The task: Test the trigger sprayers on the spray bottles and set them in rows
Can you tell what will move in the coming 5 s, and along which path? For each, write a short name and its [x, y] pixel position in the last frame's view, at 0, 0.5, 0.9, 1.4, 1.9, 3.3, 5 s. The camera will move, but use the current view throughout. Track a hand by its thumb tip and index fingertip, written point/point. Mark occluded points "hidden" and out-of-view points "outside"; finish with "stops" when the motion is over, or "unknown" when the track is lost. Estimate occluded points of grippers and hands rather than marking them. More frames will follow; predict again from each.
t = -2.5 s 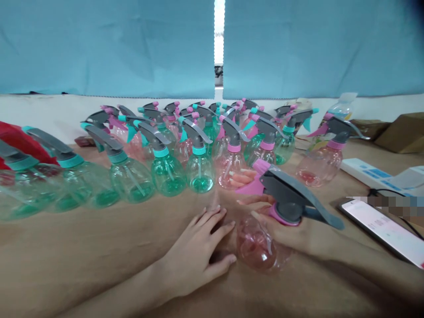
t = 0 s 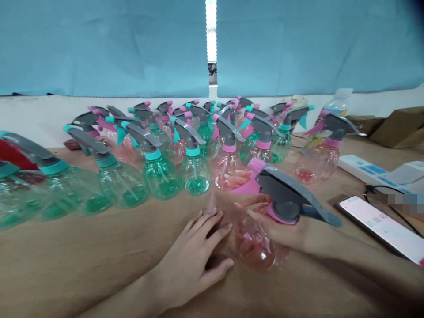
pink spray bottle with grey trigger head: [271, 227] [269, 226] [269, 225] [271, 226] [272, 226] [268, 226] [290, 241]

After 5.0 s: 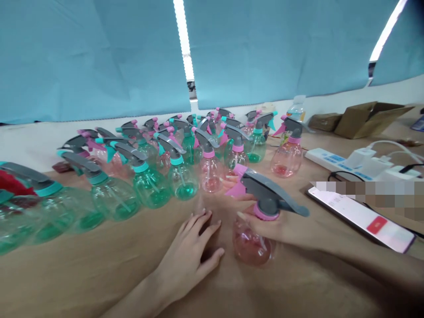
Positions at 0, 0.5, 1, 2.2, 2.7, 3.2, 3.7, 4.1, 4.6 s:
pink spray bottle with grey trigger head: [258, 225] [263, 226] hidden [262, 153] stops
pink spray bottle with grey trigger head: [290, 154] [290, 154] [290, 154] [290, 154] [290, 154] [290, 154] [288, 151] [308, 164] [225, 224]
left hand: [220, 250]/[221, 224] [230, 247]/[232, 226] [250, 232]/[251, 214] [256, 228]/[258, 209] [255, 228]/[259, 209] [254, 227]/[259, 208] [255, 227]/[259, 209] [256, 230]/[259, 208] [234, 250]/[212, 202]
right hand: [240, 212]/[237, 214] [253, 250]/[239, 196] unknown

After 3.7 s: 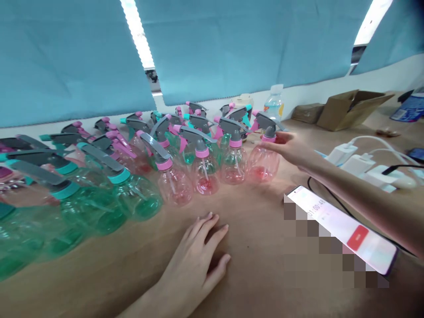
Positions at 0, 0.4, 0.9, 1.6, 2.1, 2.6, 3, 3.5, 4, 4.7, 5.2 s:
pink spray bottle with grey trigger head: [264, 155] [282, 175] [166, 280] [155, 289] [176, 258] [179, 249] [183, 247] [182, 248] [177, 251] [185, 247] [178, 250]
left hand: [224, 255]/[229, 229] [223, 261]/[228, 231] [186, 305]/[158, 240] outside/[156, 254] [166, 311]/[165, 251] [165, 310]/[165, 253] stops
right hand: [260, 143]/[260, 142] [274, 165]/[273, 159] [135, 304]/[141, 267] [111, 287]/[108, 284] [161, 233]/[181, 250] [159, 231]/[175, 239] [166, 229]/[168, 229] [163, 230]/[170, 242] [159, 233]/[167, 246] [170, 229]/[170, 230] [168, 233]/[171, 236]

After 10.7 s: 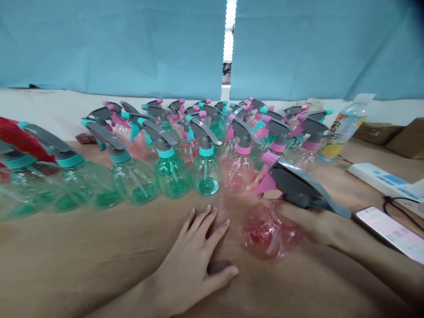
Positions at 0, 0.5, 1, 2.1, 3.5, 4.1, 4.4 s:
right hand: [266, 200]/[272, 210] [265, 199]/[266, 209] [263, 199]/[265, 211] [264, 197]/[261, 204] [267, 197]/[290, 211] [258, 194]/[259, 193] [271, 220]/[264, 186]

